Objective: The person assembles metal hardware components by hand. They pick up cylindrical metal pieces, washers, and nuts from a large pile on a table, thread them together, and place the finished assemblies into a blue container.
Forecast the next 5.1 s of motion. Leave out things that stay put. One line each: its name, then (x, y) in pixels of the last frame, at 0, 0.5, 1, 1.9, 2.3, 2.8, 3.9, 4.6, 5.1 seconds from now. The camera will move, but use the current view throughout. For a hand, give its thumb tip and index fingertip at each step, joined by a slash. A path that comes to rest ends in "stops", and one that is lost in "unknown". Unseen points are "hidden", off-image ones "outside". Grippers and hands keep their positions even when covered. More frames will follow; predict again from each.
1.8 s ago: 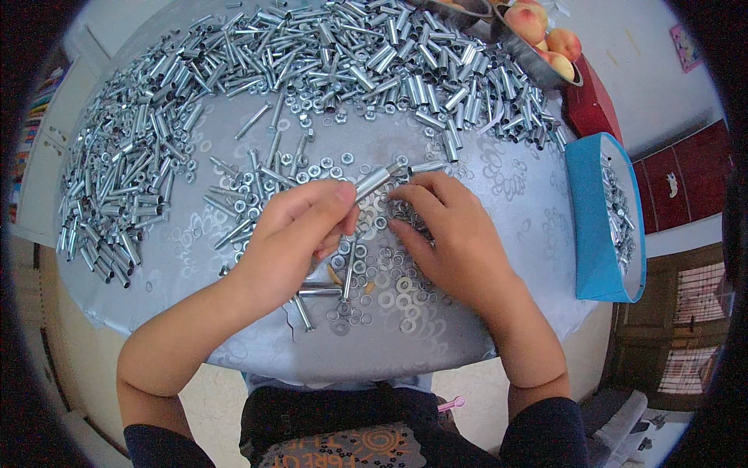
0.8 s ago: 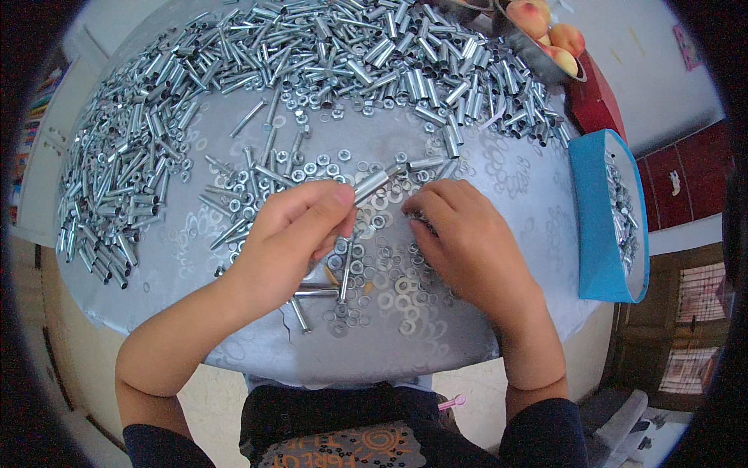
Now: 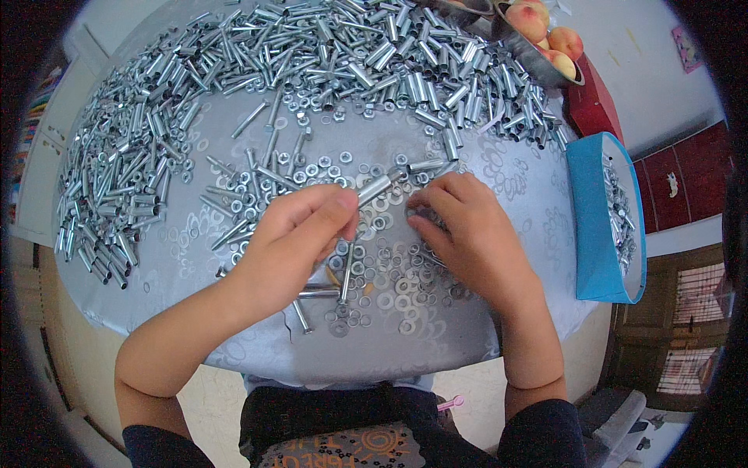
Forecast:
silver bolt with sleeve: (374, 187) (388, 215) (392, 222) (411, 219) (408, 204) (400, 206) (399, 229) (395, 212) (387, 222)
flat metal washer: hidden (423, 202) (421, 212) (431, 225) hidden hidden hidden hidden hidden
flat metal washer: hidden hidden hidden hidden hidden hidden (405, 227) (400, 210) (395, 217)
left hand: (348, 195)/(347, 237) (364, 223)/(355, 253) (369, 240)/(364, 240) (313, 209)/(345, 204) (309, 198)/(332, 192) (355, 214)/(359, 200) (388, 240)/(403, 208) (385, 230)/(387, 207) (380, 240)/(382, 211)
right hand: (423, 223)/(422, 203) (432, 201)/(431, 191) (429, 211)/(421, 199) (397, 241)/(396, 212) (398, 222)/(402, 194) (392, 223)/(387, 190) (399, 243)/(399, 224) (416, 232)/(413, 198) (398, 235)/(383, 173)

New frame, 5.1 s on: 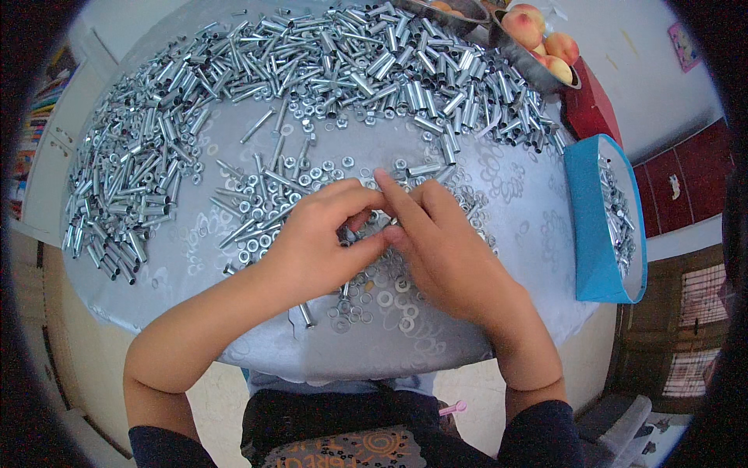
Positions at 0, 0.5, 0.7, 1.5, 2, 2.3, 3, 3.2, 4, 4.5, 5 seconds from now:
silver bolt with sleeve: (387, 222) (389, 224) (385, 221) (392, 224) (392, 222) (392, 221) (389, 226) (390, 225) (395, 219) (381, 230) (340, 187)
flat metal washer: (395, 217) (391, 224) (386, 219) (393, 223) (393, 222) (393, 221) (390, 226) (392, 226) (399, 226) (405, 226) (380, 205)
left hand: (381, 240)/(383, 213) (377, 241)/(380, 215) (375, 238)/(379, 212) (376, 222)/(416, 188) (378, 224)/(424, 187) (378, 224)/(384, 194) (386, 225)/(388, 208) (381, 237)/(388, 223) (377, 221)/(387, 195) (371, 179)/(368, 254) (335, 152)/(321, 211)
right hand: (397, 234)/(383, 176) (398, 248)/(396, 173) (395, 249)/(390, 194) (388, 247)/(392, 200) (390, 243)/(401, 192) (391, 246)/(389, 210) (390, 247)/(390, 210) (391, 250)/(386, 204) (420, 222)/(425, 205) (414, 231)/(420, 212) (395, 228)/(380, 209)

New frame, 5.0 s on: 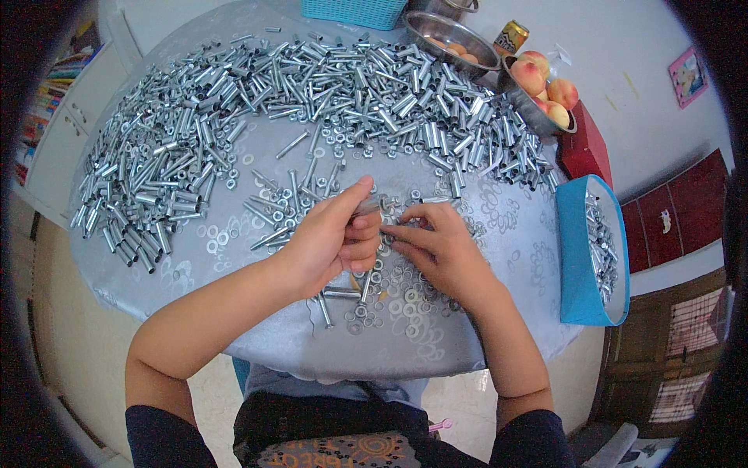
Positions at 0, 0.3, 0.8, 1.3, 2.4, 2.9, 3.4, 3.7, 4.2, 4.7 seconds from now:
silver bolt with sleeve: (369, 208) (379, 216) (387, 231) (389, 238) (390, 248) (390, 245) (391, 249) stops
flat metal washer: (401, 227) (391, 217) (399, 232) (402, 239) hidden (404, 246) (404, 251) (403, 252) (402, 253) hidden
silver hex nut: hidden (408, 221) (414, 234) (413, 244) (407, 252) (414, 248) (414, 253) (414, 252) (411, 253) hidden
left hand: (367, 179)/(351, 227) (371, 184)/(359, 230) (378, 197)/(369, 242) (381, 207)/(370, 254) (380, 220)/(368, 258) (376, 220)/(365, 255) (378, 220)/(367, 261) stops
right hand: (406, 248)/(395, 231) (415, 235)/(411, 215) (413, 251)/(413, 224) (411, 259)/(413, 234) (410, 256)/(416, 265) (411, 257)/(413, 262) (408, 267)/(412, 244) (408, 271)/(413, 243) (413, 271)/(413, 242) (405, 268)/(412, 248)

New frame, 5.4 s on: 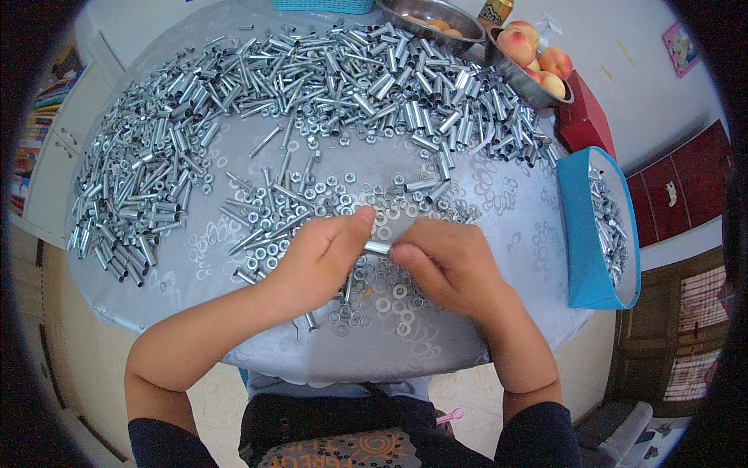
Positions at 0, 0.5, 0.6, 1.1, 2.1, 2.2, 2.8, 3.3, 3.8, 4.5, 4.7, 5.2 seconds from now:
silver bolt with sleeve: (376, 247) (376, 246) (374, 244) (376, 245) (380, 237) (386, 238) (390, 254) (619, 160) hidden hidden hidden hidden
flat metal washer: hidden (390, 249) (389, 246) (391, 247) (406, 243) (413, 244) hidden hidden hidden hidden hidden hidden
silver hex nut: hidden (397, 251) (395, 247) (396, 248) (412, 245) (419, 246) hidden hidden hidden hidden hidden hidden
silver cylindrical sleeve: (421, 185) (421, 185) (421, 185) (421, 185) (421, 185) (421, 185) (421, 185) (421, 185) (421, 185) (411, 212) stops
long silver bolt: hidden hidden hidden hidden hidden hidden (341, 223) (341, 223) (341, 223) (351, 235) (352, 235) (338, 209)
left hand: (364, 215)/(354, 262) (364, 216)/(353, 263) (362, 213)/(352, 261) (364, 215)/(349, 263) (344, 192)/(379, 241) (353, 190)/(377, 258) (387, 281)/(375, 258) (365, 245)/(357, 160) (317, 200)/(337, 159) (335, 234)/(356, 225) (337, 240)/(353, 230) (350, 222)/(359, 201)
right hand: (391, 260)/(400, 246) (391, 257)/(397, 234) (391, 263)/(396, 242) (387, 262)/(392, 245) (390, 269)/(397, 235) (396, 268)/(402, 232) (411, 229)/(427, 267) (616, 172)/(600, 192) (446, 192)/(451, 191) (422, 221)/(415, 205) (416, 228)/(409, 211) (404, 240)/(402, 201)

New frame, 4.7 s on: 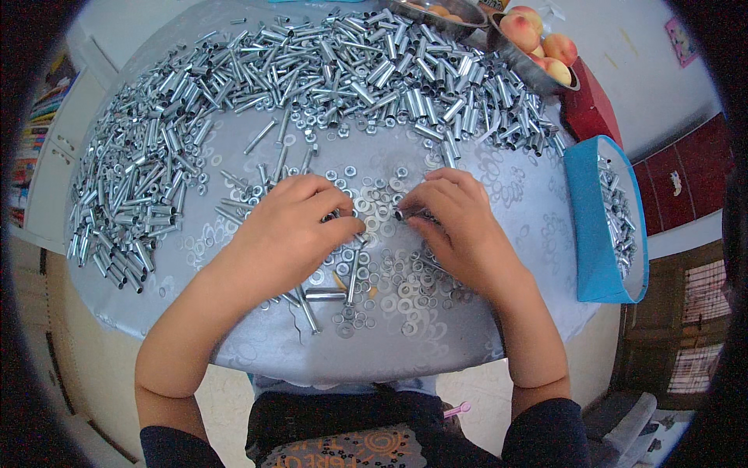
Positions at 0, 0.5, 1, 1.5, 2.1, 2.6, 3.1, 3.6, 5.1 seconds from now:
silver cylindrical sleeve: (408, 213) (410, 209) (413, 212) (410, 214) (398, 235) (393, 202) (378, 184) (380, 185) (381, 195)
long silver bolt: (354, 232) (338, 207) (355, 196) (354, 191) (401, 235) (399, 201) (384, 182) (385, 183) (386, 194)
left hand: (338, 238)/(355, 227) (351, 220)/(361, 197) (339, 190)/(341, 163) (335, 185)/(334, 160) (378, 261)/(373, 226) (367, 216)/(371, 203) (353, 194)/(359, 190) (355, 195)/(361, 192) (359, 207)/(362, 194)
right hand: (422, 223)/(414, 205) (410, 237)/(406, 196) (419, 227)/(421, 197) (415, 230)/(419, 205) (414, 242)/(418, 217) (411, 246)/(406, 204) (401, 239)/(396, 223) (392, 238)/(398, 224) (423, 216)/(425, 201)

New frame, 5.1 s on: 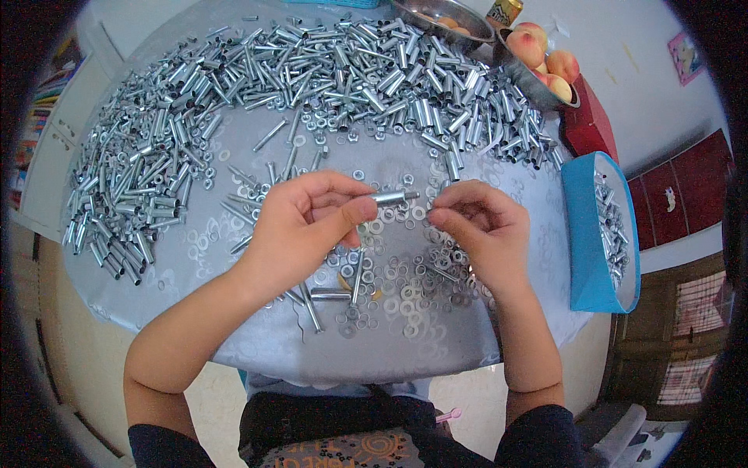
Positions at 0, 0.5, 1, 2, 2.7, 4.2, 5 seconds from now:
silver cylindrical sleeve: (389, 199) (401, 220) (408, 236) (396, 199) (396, 213) (386, 201) (390, 206)
long silver bolt: (394, 198) (403, 220) (411, 236) (402, 198) (401, 213) (391, 201) (394, 206)
flat metal washer: (430, 211) (428, 218) (430, 236) (415, 196) (414, 212) (404, 201) (408, 204)
small spring washer: hidden hidden hidden hidden (428, 210) (408, 201) (410, 204)
left hand: (368, 210)/(370, 197) (375, 227)/(380, 214) (383, 242)/(390, 227) (371, 206)/(377, 196) (375, 223)/(380, 211) (366, 209)/(372, 201) (369, 215)/(374, 206)
right hand: (429, 221)/(431, 207) (431, 218)/(431, 199) (438, 231)/(427, 211) (384, 256)/(379, 237) (437, 212)/(433, 202) (429, 212)/(427, 191) (423, 217)/(422, 196)

